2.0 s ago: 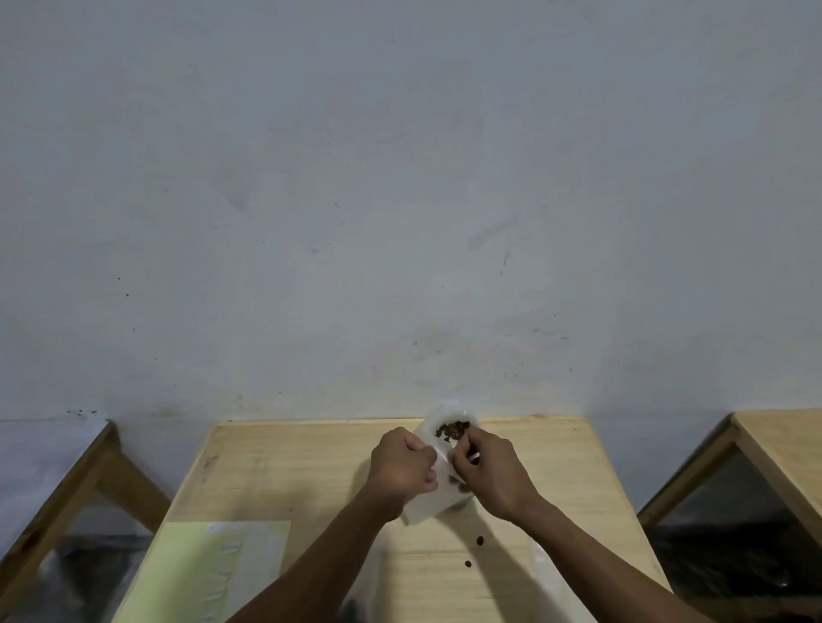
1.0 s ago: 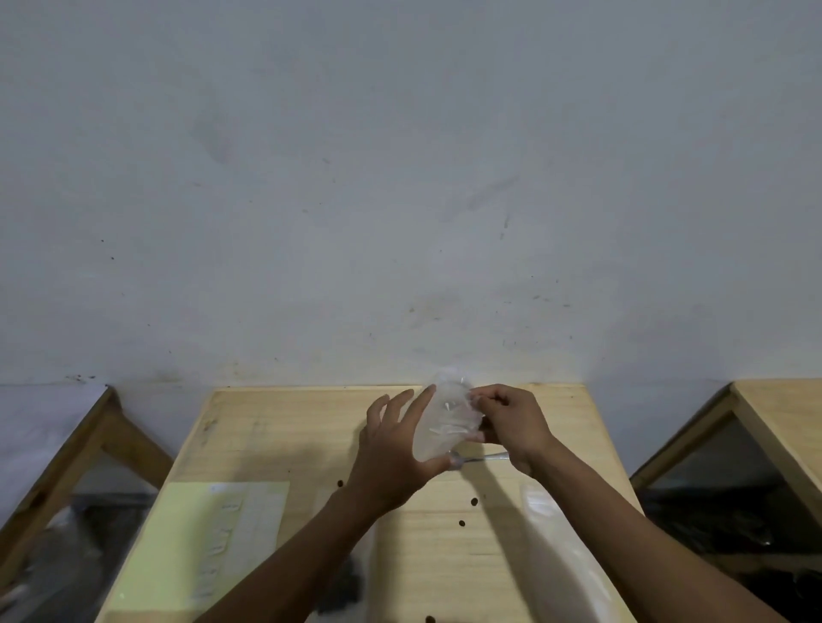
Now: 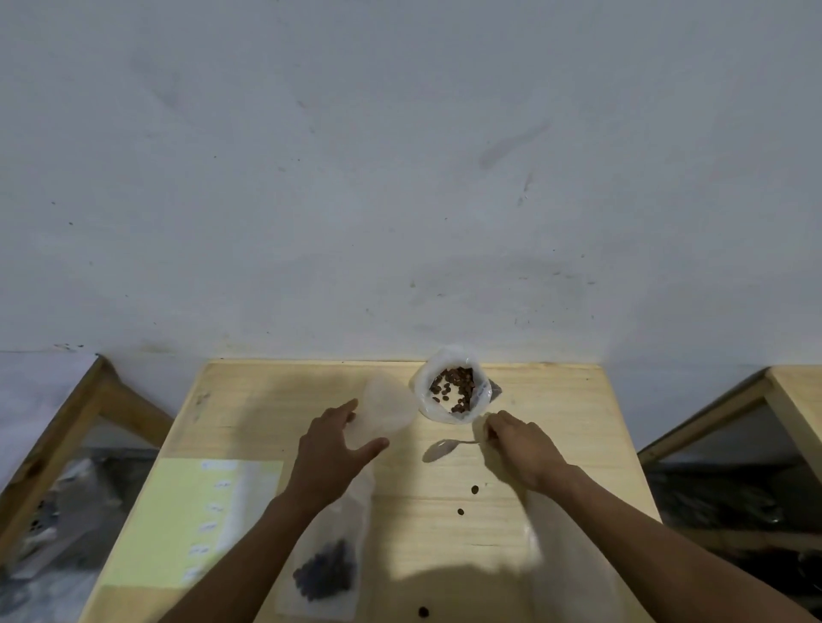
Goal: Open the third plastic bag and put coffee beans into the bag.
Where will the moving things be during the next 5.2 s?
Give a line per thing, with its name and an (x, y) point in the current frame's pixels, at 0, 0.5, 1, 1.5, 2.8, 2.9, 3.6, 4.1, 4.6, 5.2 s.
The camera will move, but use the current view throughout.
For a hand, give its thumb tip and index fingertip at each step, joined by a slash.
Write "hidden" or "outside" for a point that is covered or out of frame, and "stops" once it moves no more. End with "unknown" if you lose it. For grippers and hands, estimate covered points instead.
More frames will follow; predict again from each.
translucent plastic zip bag: (380, 414) (427, 414) (454, 423) (465, 429) (407, 399) (406, 399) (446, 427) (447, 415) (430, 398) (411, 394)
metal spoon: (457, 446) (486, 388) (501, 375) (496, 396) (492, 389) (498, 383) (493, 400) (500, 409) (502, 384) (495, 388)
left hand: (386, 439)/(353, 399) (430, 434)/(418, 402) (445, 443)/(444, 403) (455, 448)/(454, 403) (403, 424)/(385, 382) (403, 425)/(385, 384) (449, 452)/(432, 414) (452, 439)/(435, 402) (428, 421)/(410, 380) (407, 420)/(385, 380)
right hand: (494, 440)/(491, 440) (508, 381)/(503, 376) (521, 389)/(506, 379) (517, 403)/(495, 408) (544, 389)/(524, 389) (554, 384)/(532, 383) (520, 403)/(503, 403) (524, 411)/(505, 412) (556, 383)/(532, 387) (554, 390)/(530, 390)

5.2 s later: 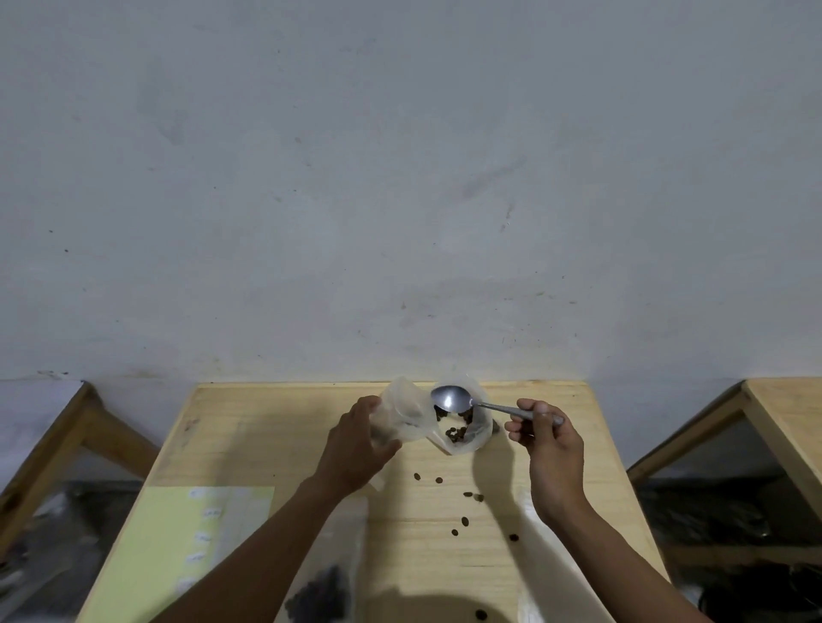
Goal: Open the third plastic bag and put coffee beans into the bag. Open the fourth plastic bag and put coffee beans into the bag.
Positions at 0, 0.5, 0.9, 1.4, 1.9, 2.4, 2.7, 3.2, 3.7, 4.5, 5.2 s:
translucent plastic zip bag: (403, 414) (391, 431) (405, 432) (441, 417) (438, 410) (432, 428) (426, 430) (416, 447) (329, 536) (306, 568) (327, 554)
metal spoon: (485, 405) (478, 479) (482, 478) (476, 483) stops
left hand: (400, 439)/(378, 400) (398, 456)/(371, 415) (412, 461)/(385, 412) (429, 427)/(417, 391) (409, 400)/(406, 386) (417, 384)/(418, 392) (408, 386)/(408, 396) (383, 402)/(387, 409) (322, 473)/(326, 479) (302, 574)/(300, 543) (484, 534)/(484, 508)
right hand: (542, 406)/(519, 406) (521, 460)/(509, 469) (522, 447)/(539, 440) (468, 407)/(469, 428) (475, 384)/(477, 392) (438, 390)/(440, 389) (432, 394)/(435, 395) (443, 407)/(454, 416) (374, 506)/(376, 493) (348, 567)/(354, 527) (568, 553)/(594, 523)

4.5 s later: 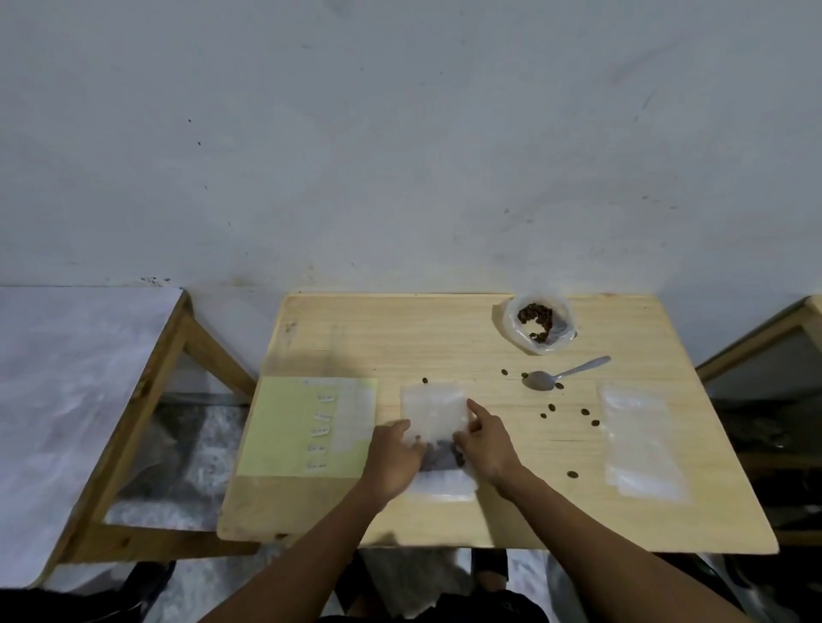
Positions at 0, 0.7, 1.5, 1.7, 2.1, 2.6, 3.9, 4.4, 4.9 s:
translucent plastic zip bag: (435, 430) (468, 416) stops
translucent plastic zip bag: (640, 441) (640, 441) (664, 440) (661, 433) (629, 378) (579, 333) (555, 355) (582, 342) (582, 361)
left hand: (423, 440)/(413, 419) (585, 409)/(578, 392) (646, 432)/(638, 415) (629, 420)/(644, 407) (605, 348)/(605, 356) (572, 313)/(554, 304) (571, 340)/(586, 345) (573, 348)/(570, 341) (561, 347)/(555, 319)
right hand: (461, 436)/(459, 408) (653, 428)/(673, 407) (651, 441)/(669, 435) (649, 430)/(675, 408) (657, 361)/(654, 368) (596, 335)/(590, 338) (598, 342)/(603, 354) (610, 324)/(615, 336) (609, 326)/(616, 338)

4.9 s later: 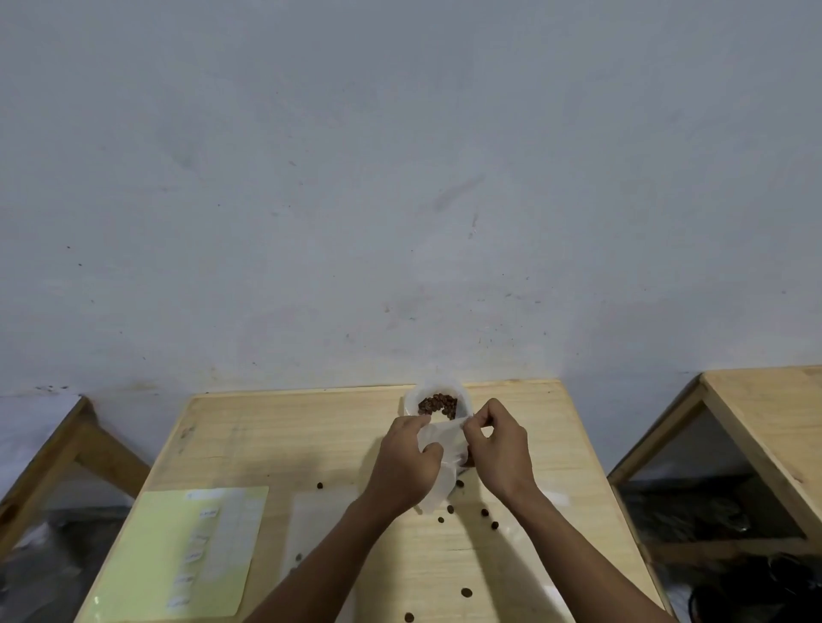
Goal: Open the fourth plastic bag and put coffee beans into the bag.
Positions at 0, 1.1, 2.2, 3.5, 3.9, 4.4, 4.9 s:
translucent plastic zip bag: (439, 462) (369, 445) (426, 438) (438, 443) (443, 443) (430, 422) (422, 417)
metal spoon: hidden (457, 477) (472, 413) (473, 410) (473, 420) (481, 409) (471, 381)
left hand: (429, 445)/(427, 415) (380, 446)/(354, 415) (423, 453)/(425, 417) (430, 461)/(434, 422) (432, 458)/(438, 420) (423, 446)/(416, 409) (428, 428)/(413, 391)
right hand: (474, 421)/(479, 434) (467, 459)/(457, 454) (494, 409)/(490, 400) (506, 410)/(493, 409) (497, 410)/(482, 414) (516, 407)/(502, 405) (498, 365)/(485, 369)

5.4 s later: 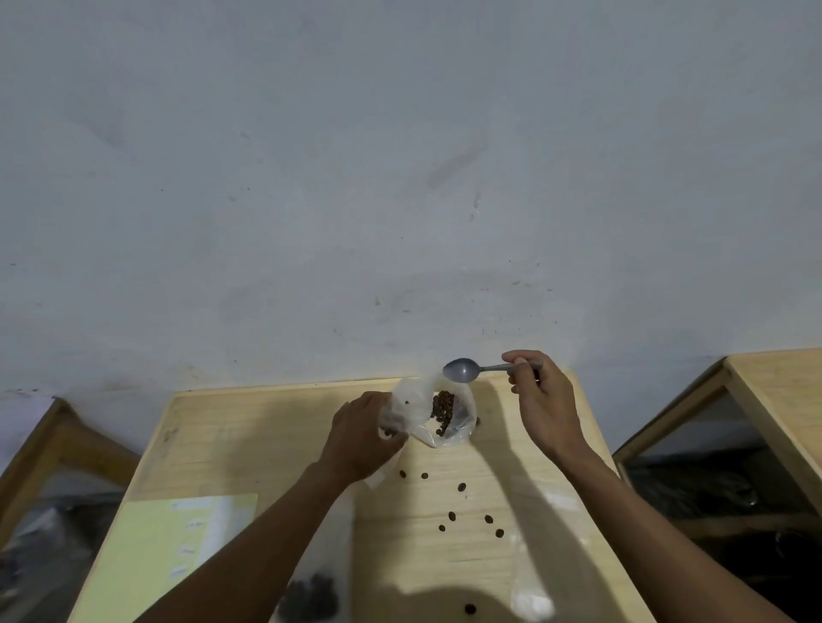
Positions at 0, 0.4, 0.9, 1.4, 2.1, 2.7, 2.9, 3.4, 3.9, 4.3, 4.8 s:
translucent plastic zip bag: (403, 417) (432, 437) (443, 434) (445, 425) (408, 421) (403, 421) (385, 418) (381, 439) (389, 449) (425, 433) (431, 417)
metal spoon: (488, 369) (471, 399) (478, 403) (482, 411) (480, 386) (467, 366) (497, 373) (503, 454) (500, 459) stops
left hand: (405, 432)/(392, 406) (423, 456)/(421, 420) (432, 450)/(433, 418) (429, 443)/(432, 406) (417, 436)/(401, 401) (415, 432)/(397, 400) (402, 426)/(378, 404) (399, 452)/(376, 423) (405, 461)/(383, 424) (435, 457)/(411, 406) (409, 420)/(404, 418)
right hand: (522, 360)/(502, 357) (493, 405)/(479, 394) (504, 413)/(491, 405) (510, 417)/(493, 416) (525, 377)/(506, 376) (501, 349)/(484, 350) (545, 352)/(523, 358) (546, 437)/(527, 443) (538, 443)/(546, 447) (438, 436)/(436, 414) (469, 374)/(459, 387)

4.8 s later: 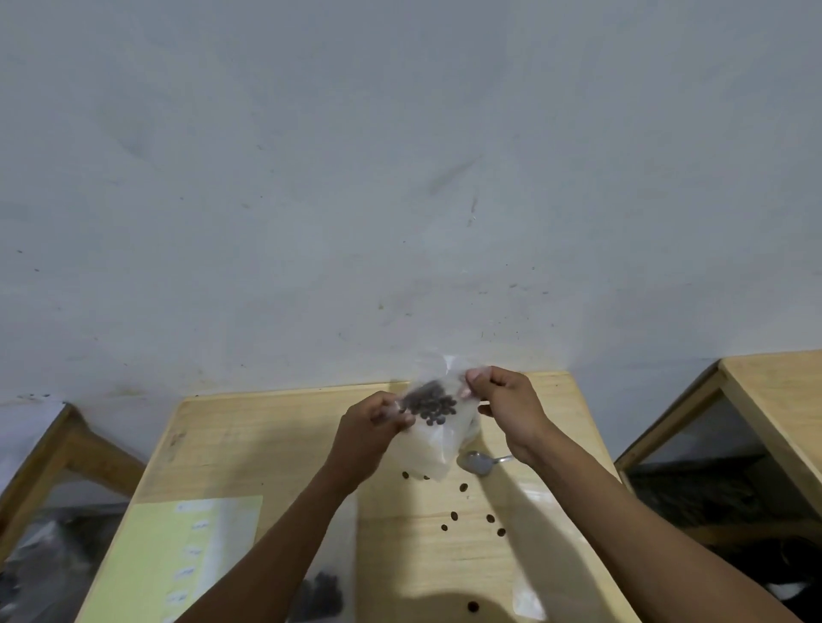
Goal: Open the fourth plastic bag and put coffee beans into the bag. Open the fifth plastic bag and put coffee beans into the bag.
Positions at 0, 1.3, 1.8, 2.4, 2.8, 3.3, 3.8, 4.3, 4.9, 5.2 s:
translucent plastic zip bag: (433, 416) (418, 431) (379, 448) (327, 521) (303, 577) (311, 562) stops
translucent plastic zip bag: (547, 552) (547, 552) (547, 552) (547, 552) (547, 552) (547, 552) (547, 552) (551, 549) (482, 443) (452, 455)
left hand: (412, 419)/(407, 417) (404, 391)/(402, 402) (348, 402)/(348, 414) (295, 527)/(291, 494) (298, 598)/(276, 542) (288, 562)/(256, 512) (494, 547)/(487, 522) (536, 557)/(531, 532) (472, 428)/(479, 434) (454, 437)/(463, 435)
right hand: (469, 374)/(460, 386) (423, 394)/(429, 399) (416, 405)/(429, 415) (355, 521)/(362, 489) (315, 604)/(342, 554) (348, 573)/(376, 530) (561, 559)/(584, 531) (572, 547)/(569, 543) (501, 463)/(483, 446) (463, 450)/(463, 449)

